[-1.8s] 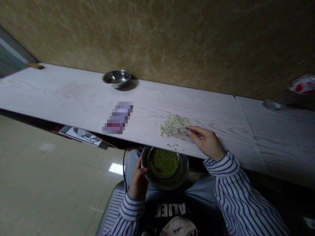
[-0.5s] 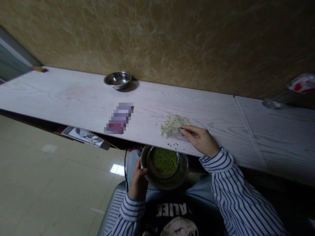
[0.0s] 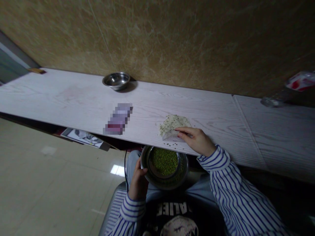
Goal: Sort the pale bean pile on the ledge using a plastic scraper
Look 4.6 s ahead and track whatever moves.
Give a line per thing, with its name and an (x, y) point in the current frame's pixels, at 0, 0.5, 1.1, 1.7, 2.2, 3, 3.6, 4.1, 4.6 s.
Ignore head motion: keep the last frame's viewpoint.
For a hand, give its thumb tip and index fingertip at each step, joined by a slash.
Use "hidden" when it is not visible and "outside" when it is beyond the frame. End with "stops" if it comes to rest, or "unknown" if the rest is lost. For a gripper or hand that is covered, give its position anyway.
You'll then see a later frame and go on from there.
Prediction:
steel bowl of green mung beans: (164, 167) (170, 167) (168, 168) (153, 169) (163, 172) (163, 164) (163, 163) (166, 164) (165, 164)
clear plastic scraper: (172, 135) (187, 140) (175, 144) (173, 141) (198, 138) (176, 131) (173, 124) (186, 116) (185, 108)
left hand: (147, 167)/(146, 152) (152, 167)/(152, 152) (150, 169)/(150, 153) (137, 177)/(138, 163) (145, 176)/(146, 163) (146, 163)/(146, 152) (147, 161)/(147, 151) (150, 160)/(150, 151) (149, 162)/(149, 152)
right hand: (179, 134)/(173, 131) (195, 140)/(190, 136) (184, 144)/(179, 139) (180, 142)/(175, 136) (205, 140)/(202, 133) (182, 135)/(178, 128) (179, 127)/(175, 121) (192, 118)/(188, 113) (189, 107)/(185, 104)

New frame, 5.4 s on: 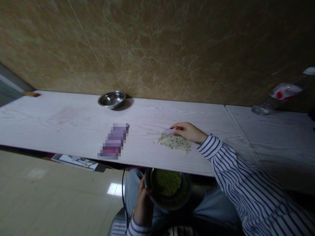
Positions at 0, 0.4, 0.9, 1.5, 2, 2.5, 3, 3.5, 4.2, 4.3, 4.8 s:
clear plastic scraper: (170, 132) (169, 139) (170, 146) (176, 152) (181, 155) (180, 155) (182, 155) (184, 156) (186, 156) (185, 156) (184, 159)
left hand: (150, 186)/(150, 172) (151, 188)/(150, 173) (152, 191)/(151, 175) stops
right hand: (173, 131)/(168, 130) (174, 137)/(167, 134) (176, 144)/(169, 141) (183, 151)/(177, 147) (188, 154)/(182, 150) (189, 155)/(182, 151) (190, 156)/(184, 151) (193, 156)/(186, 152) (194, 157)/(188, 152) (195, 157)/(188, 152) (193, 159)/(186, 154)

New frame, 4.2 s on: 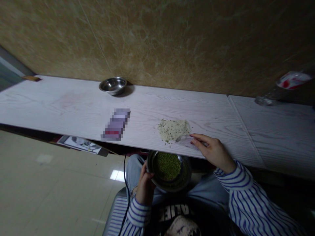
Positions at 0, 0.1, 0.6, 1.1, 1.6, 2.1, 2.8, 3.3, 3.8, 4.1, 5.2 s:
clear plastic scraper: (185, 140) (184, 140) (183, 143) (178, 141) (180, 138) (177, 140) (175, 138) (174, 141) (173, 140) (176, 138) (172, 138)
right hand: (193, 140)/(187, 136) (193, 140)/(187, 136) (191, 142)/(185, 138) (187, 141)/(181, 137) (187, 138)/(181, 134) (185, 140)/(179, 136) (183, 138)/(178, 134) (183, 140)/(177, 136) (181, 140)/(176, 137) (184, 138)/(179, 134) (180, 137)/(175, 133)

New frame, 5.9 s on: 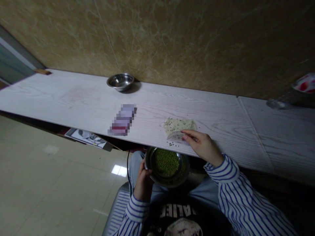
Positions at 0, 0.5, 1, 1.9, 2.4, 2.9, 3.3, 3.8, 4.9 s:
steel bowl of green mung beans: (167, 167) (167, 166) (169, 168) (173, 169) stops
clear plastic scraper: (176, 137) (174, 141) (186, 141) (190, 126) (182, 131) (187, 137) (187, 140) (189, 146) (189, 146)
left hand: (151, 169)/(150, 155) (151, 167)/(149, 154) (153, 169)/(152, 156) (157, 168)/(156, 155) stops
right hand: (184, 136)/(179, 132) (183, 140)/(177, 136) (193, 141)/(188, 136) (197, 126)/(191, 122) (190, 132)/(184, 127) (195, 137)/(190, 133) (195, 141)/(189, 137) (200, 146)/(193, 142) (198, 146)/(192, 142)

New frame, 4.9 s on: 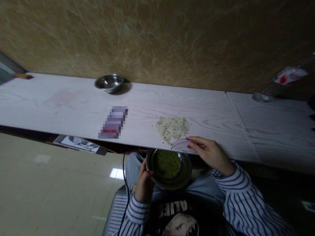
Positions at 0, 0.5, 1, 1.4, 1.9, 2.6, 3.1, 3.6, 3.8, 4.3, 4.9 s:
clear plastic scraper: (181, 144) (183, 141) (182, 142) (179, 142) (180, 140) (178, 139) (177, 141) (176, 141) (176, 142) (176, 141) (178, 139)
right hand: (190, 143)/(183, 140) (191, 140)/(185, 137) (189, 142)/(184, 138) (188, 142)/(182, 138) (187, 140)/(182, 136) (185, 138)/(180, 134) stops

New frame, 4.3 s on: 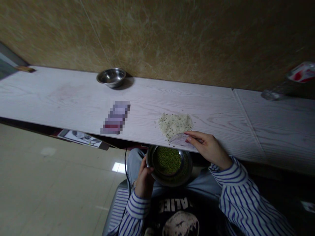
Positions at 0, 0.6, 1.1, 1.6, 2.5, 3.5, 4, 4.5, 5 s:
clear plastic scraper: (179, 138) (181, 137) (181, 135) (178, 136) (175, 138) (175, 141) (177, 137) (174, 138) (170, 140)
right hand: (188, 138)/(182, 135) (188, 137)/(183, 133) (190, 136)/(184, 132) (186, 136)/(181, 132) (184, 136)/(178, 133) (184, 140)/(178, 136) (186, 137)/(181, 132) (182, 138)/(176, 134) (179, 140)/(173, 135)

